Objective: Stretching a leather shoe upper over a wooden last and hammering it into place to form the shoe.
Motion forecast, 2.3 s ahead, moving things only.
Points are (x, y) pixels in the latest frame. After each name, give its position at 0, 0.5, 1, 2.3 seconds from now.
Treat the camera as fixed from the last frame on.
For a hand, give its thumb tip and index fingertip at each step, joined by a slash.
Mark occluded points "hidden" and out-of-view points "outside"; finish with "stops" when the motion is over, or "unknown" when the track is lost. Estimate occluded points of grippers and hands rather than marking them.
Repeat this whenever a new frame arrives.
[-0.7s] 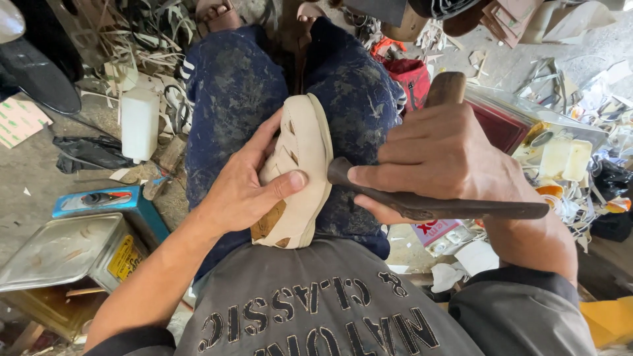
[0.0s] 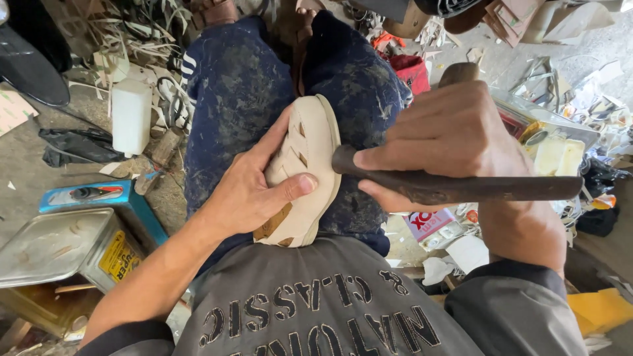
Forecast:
cobbler's hammer with wooden handle: (440, 184) (447, 199) (443, 195) (456, 96)
left hand: (311, 178)/(292, 105) (312, 182)/(294, 104) (316, 182)/(297, 103) (319, 189)/(305, 109)
right hand: (356, 182)/(361, 165) (376, 183)/(383, 156) (364, 175)/(374, 158) (374, 140)/(369, 118)

